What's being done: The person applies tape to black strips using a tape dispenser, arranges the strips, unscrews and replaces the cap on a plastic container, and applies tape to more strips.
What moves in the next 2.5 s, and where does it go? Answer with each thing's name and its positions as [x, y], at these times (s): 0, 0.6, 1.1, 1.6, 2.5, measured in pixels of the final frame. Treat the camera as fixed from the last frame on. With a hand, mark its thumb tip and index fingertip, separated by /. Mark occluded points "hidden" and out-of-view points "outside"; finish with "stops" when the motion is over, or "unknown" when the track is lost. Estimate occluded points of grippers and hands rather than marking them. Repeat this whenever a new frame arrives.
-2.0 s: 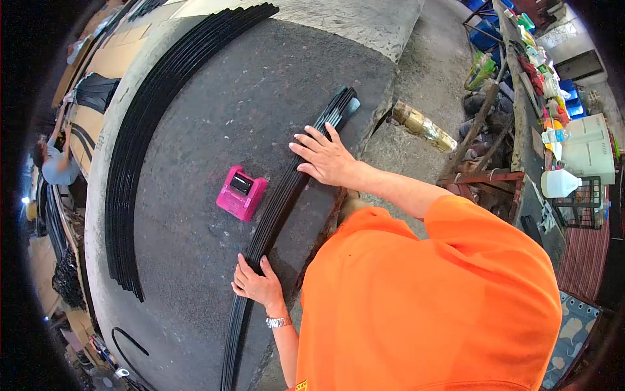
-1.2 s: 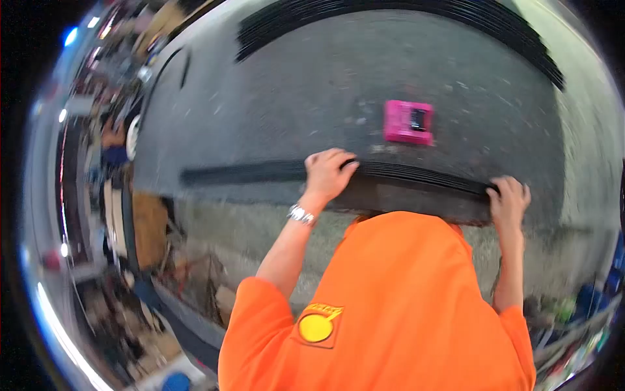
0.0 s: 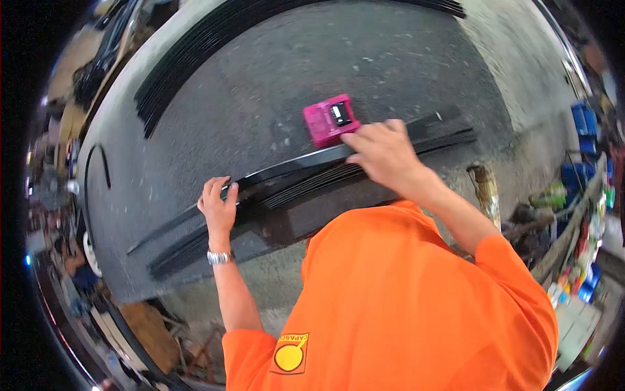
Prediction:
long black strip: [291, 165] [259, 174] [248, 167] [249, 162] [326, 114]
left hand: [239, 188]/[230, 179] [271, 177]/[265, 155] [251, 170]/[252, 155] [253, 160]/[257, 147] [317, 121]/[317, 114]
right hand: [354, 161]/[350, 141] [282, 171]/[281, 153] [281, 151]/[281, 151] [284, 145]/[284, 143] [419, 95]/[417, 94]

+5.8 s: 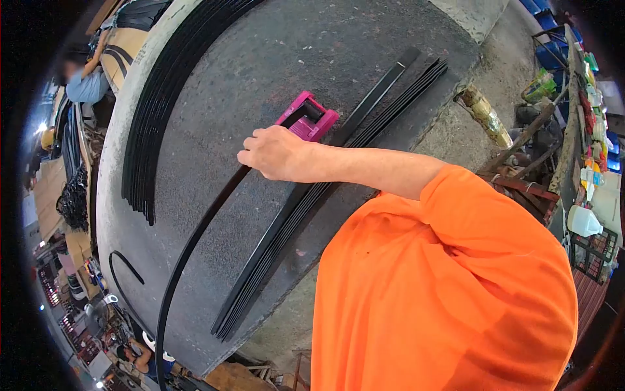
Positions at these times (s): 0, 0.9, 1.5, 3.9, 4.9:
long black strip: [168, 298] [247, 179] [352, 69] [423, 35] [188, 298]
left hand: [195, 390]/outside [204, 340]/[205, 347] [224, 279]/[221, 284] [182, 164]/[176, 171] [199, 386]/outside
right hand: [261, 165]/[256, 160] [385, 53]/[387, 49] [480, 30]/[477, 24] [565, 86]/[566, 82] [274, 154]/[270, 150]

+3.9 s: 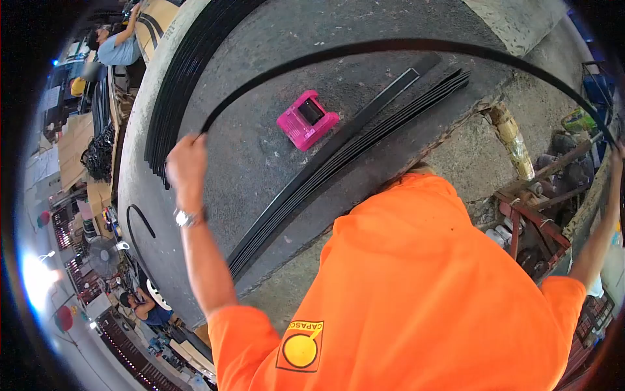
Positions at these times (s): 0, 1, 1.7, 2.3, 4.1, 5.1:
long black strip: [430, 45] [193, 256] [263, 156] [342, 81] [435, 54] [290, 65]
left hand: [187, 153]/[184, 156] [183, 336]/[186, 341] [193, 293]/[191, 297] [215, 245]/[212, 247] [186, 92]/[183, 89] [212, 236]/[216, 228]
right hand: [604, 131]/[605, 126] [268, 152]/[264, 148] [402, 59]/[406, 55] [521, 50]/[521, 46] unknown

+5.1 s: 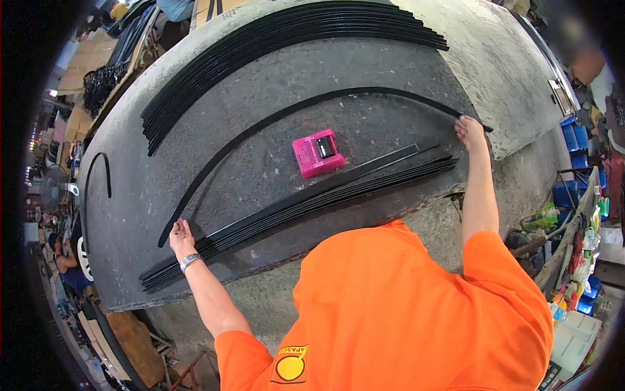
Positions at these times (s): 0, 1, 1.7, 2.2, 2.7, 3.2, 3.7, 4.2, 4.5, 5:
long black strip: [306, 104] [305, 121] [305, 121] [305, 121] [305, 121] [305, 121] [324, 130] [334, 137] [337, 134] [341, 127]
long black strip: [312, 192] [261, 216] hidden hidden hidden hidden hidden hidden hidden hidden
bundle of straight black strips: [314, 204] [314, 204] [304, 219] [317, 219] [316, 232] [328, 251] stops
left hand: [173, 224]/[178, 218] [176, 241]/[160, 241] [176, 235]/[170, 237] [203, 217]/[191, 238] [203, 219]/[188, 236] [208, 174]/[194, 155] [307, 108]/[312, 82] [316, 104]/[327, 89] stops
right hand: [461, 116]/[460, 114] [394, 138]/[404, 124] [388, 140]/[396, 130] [388, 144]/[400, 130] [387, 142]/[400, 128] [427, 111]/[426, 93] [452, 96]/[445, 84] [415, 101]/[419, 80] [379, 118]/[388, 92] [377, 111]/[387, 87]

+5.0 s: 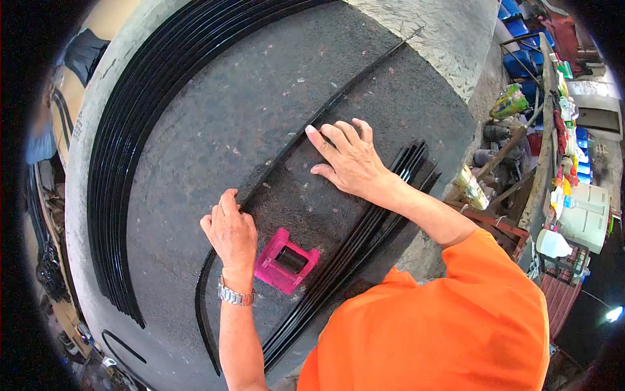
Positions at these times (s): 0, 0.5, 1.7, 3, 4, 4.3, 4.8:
long black strip: [273, 166] [262, 186] [206, 258] [201, 289] [240, 194] [233, 208] [155, 145]
left hand: [238, 214]/[234, 191] [236, 209]/[235, 192] [210, 347]/[186, 350] [217, 364]/[198, 361] [209, 347]/[183, 334] [197, 344]/[174, 332] [142, 308]/[122, 299]
right hand: [316, 171]/[312, 129] [330, 168]/[328, 131] [337, 177]/[333, 166] [252, 330]/[244, 318] [385, 72]/[367, 53] [377, 59]/[354, 45] [300, 18]/[280, 8]

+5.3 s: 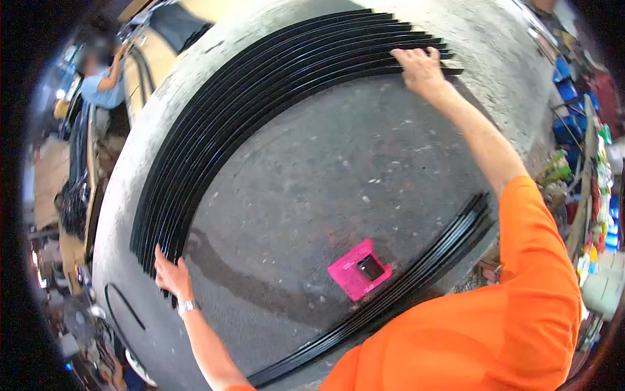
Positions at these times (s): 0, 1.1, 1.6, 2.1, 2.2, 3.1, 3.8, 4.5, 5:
long black strip: [259, 125] [241, 140] [241, 140] [241, 140] [241, 140] [203, 188] [198, 261] hidden hidden
left hand: [178, 262]/[157, 246] [228, 293]/[214, 289] [233, 294]/[220, 291] [233, 296]/[216, 295] [228, 299]/[208, 297] [167, 303]/[148, 296] [259, 348]/[242, 339] [333, 350]/[318, 342] [349, 337]/[337, 328]
right hand: [411, 68]/[396, 52] [434, 78]/[442, 72] [430, 89]/[439, 80] [453, 169]/[453, 148] [457, 194]/[457, 169] [373, 350]/[364, 340] [329, 365]/[318, 360] [405, 340]/[405, 335] [451, 293]/[463, 278]

